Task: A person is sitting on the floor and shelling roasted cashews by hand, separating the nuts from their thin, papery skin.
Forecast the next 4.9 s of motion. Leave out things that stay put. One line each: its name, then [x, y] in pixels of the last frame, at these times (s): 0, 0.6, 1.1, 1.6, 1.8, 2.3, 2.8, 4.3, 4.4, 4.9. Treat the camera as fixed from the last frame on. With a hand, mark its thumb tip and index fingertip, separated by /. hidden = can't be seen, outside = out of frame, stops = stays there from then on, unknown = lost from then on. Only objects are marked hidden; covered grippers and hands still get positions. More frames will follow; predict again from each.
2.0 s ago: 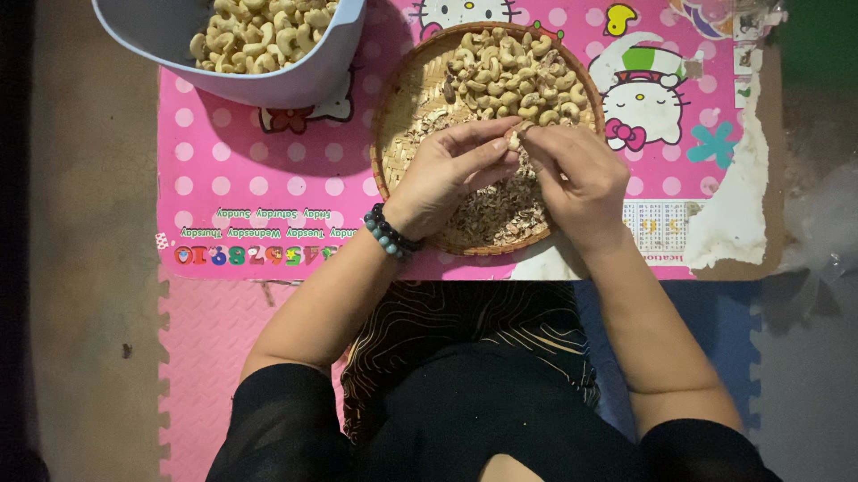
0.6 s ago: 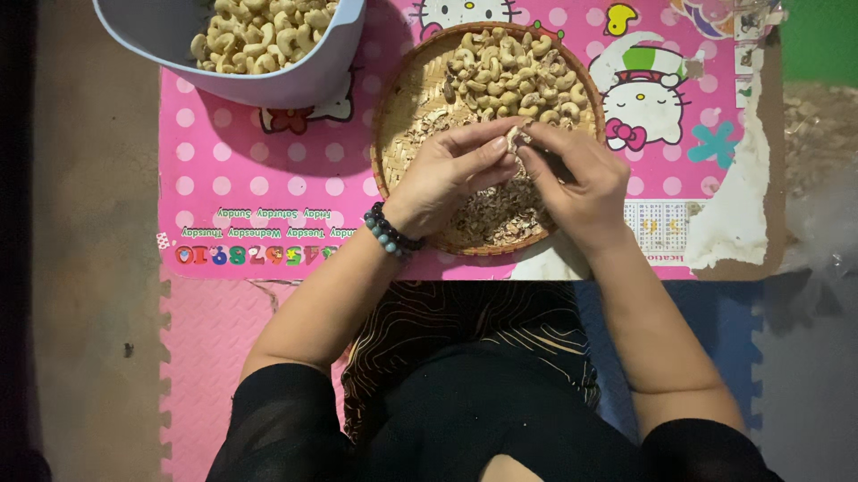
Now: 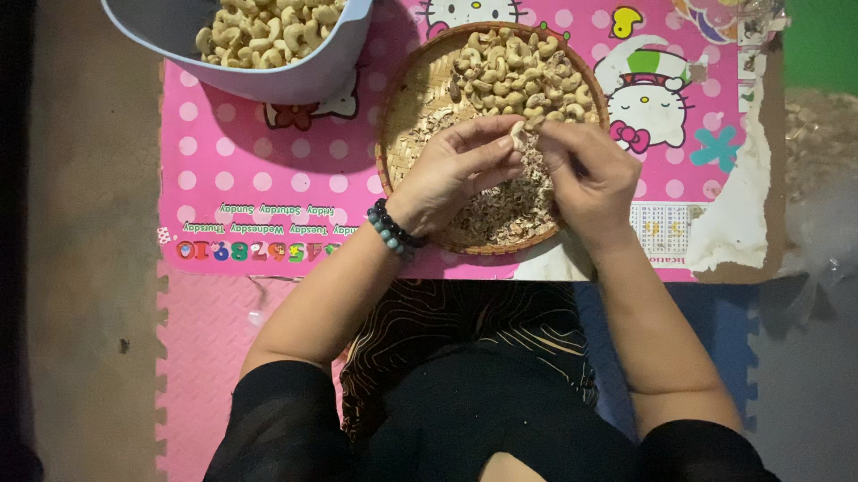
left hand: [513, 149]/[518, 129] [511, 141]/[514, 119] [513, 142]/[513, 120] [514, 137]/[516, 108] [516, 144]/[518, 112] [515, 134]/[519, 101] [509, 133]/[516, 125] stops
right hand: [547, 144]/[541, 132] [527, 154]/[531, 140] [538, 148]/[527, 138] [533, 151]/[534, 132] [534, 147]/[536, 130] [529, 152]/[538, 132] [524, 156]/[524, 141] [534, 149]/[529, 132] [534, 149]/[530, 134] [545, 139]/[538, 131]

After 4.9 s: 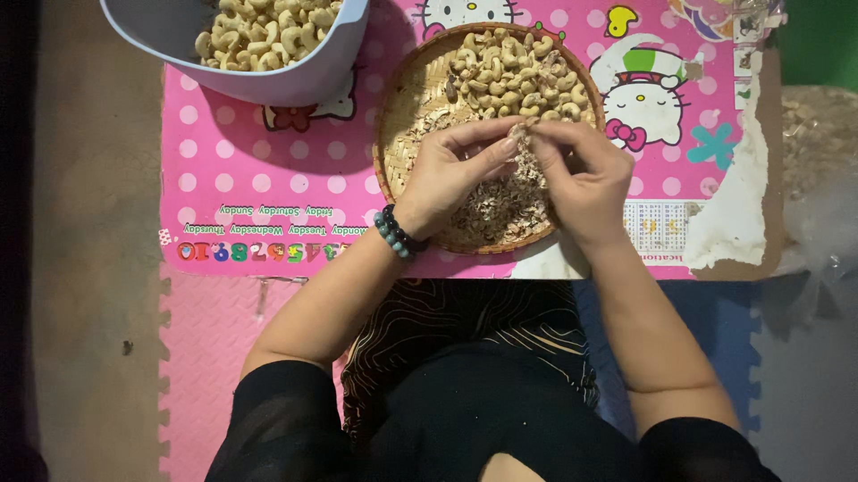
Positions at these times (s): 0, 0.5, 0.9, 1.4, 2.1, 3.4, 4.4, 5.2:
left hand: [516, 146]/[516, 123] [517, 143]/[517, 122] [516, 148]/[517, 125] [512, 140]/[515, 119] [515, 146]/[517, 124] [502, 133]/[512, 115] stops
right hand: [540, 138]/[532, 130] [532, 140]/[525, 131] [532, 142]/[527, 136] [537, 140]/[533, 126] [533, 137]/[534, 133] [527, 148]/[526, 134] stops

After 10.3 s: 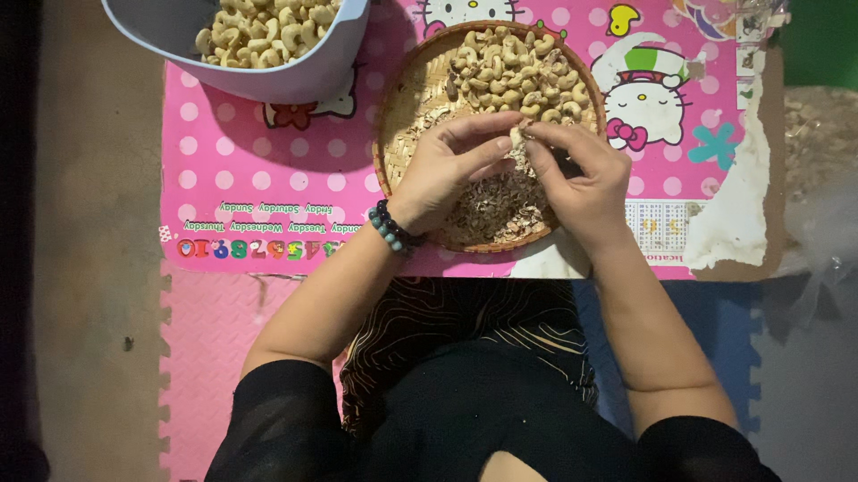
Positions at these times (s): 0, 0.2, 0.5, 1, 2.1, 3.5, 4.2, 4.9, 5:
right hand: [530, 146]/[526, 136] [531, 145]/[526, 135] [531, 144]/[528, 137] [533, 146]/[536, 132] [547, 141]/[541, 123] [530, 143]/[530, 127] [541, 135]/[538, 121] [536, 139]/[530, 129] [535, 137]/[532, 129]

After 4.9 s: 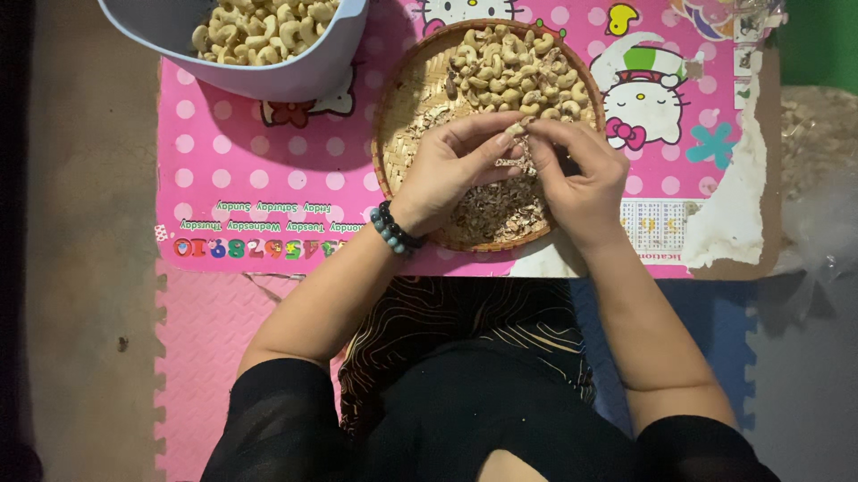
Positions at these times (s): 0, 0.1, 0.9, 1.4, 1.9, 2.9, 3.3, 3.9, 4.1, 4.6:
left hand: [511, 141]/[518, 119] [511, 144]/[520, 124] [515, 142]/[521, 124] outside/[302, 27] [446, 94]/[439, 111] [512, 151]/[505, 116] [513, 156]/[505, 125] [507, 137]/[509, 117] [503, 135]/[511, 129] [499, 133]/[510, 127]
right hand: [536, 139]/[530, 128] [534, 136]/[532, 129] [549, 131]/[543, 120] [578, 121]/[578, 111] [573, 124]/[578, 111] [525, 145]/[524, 129] [521, 146]/[518, 134] [529, 139]/[527, 126] stops

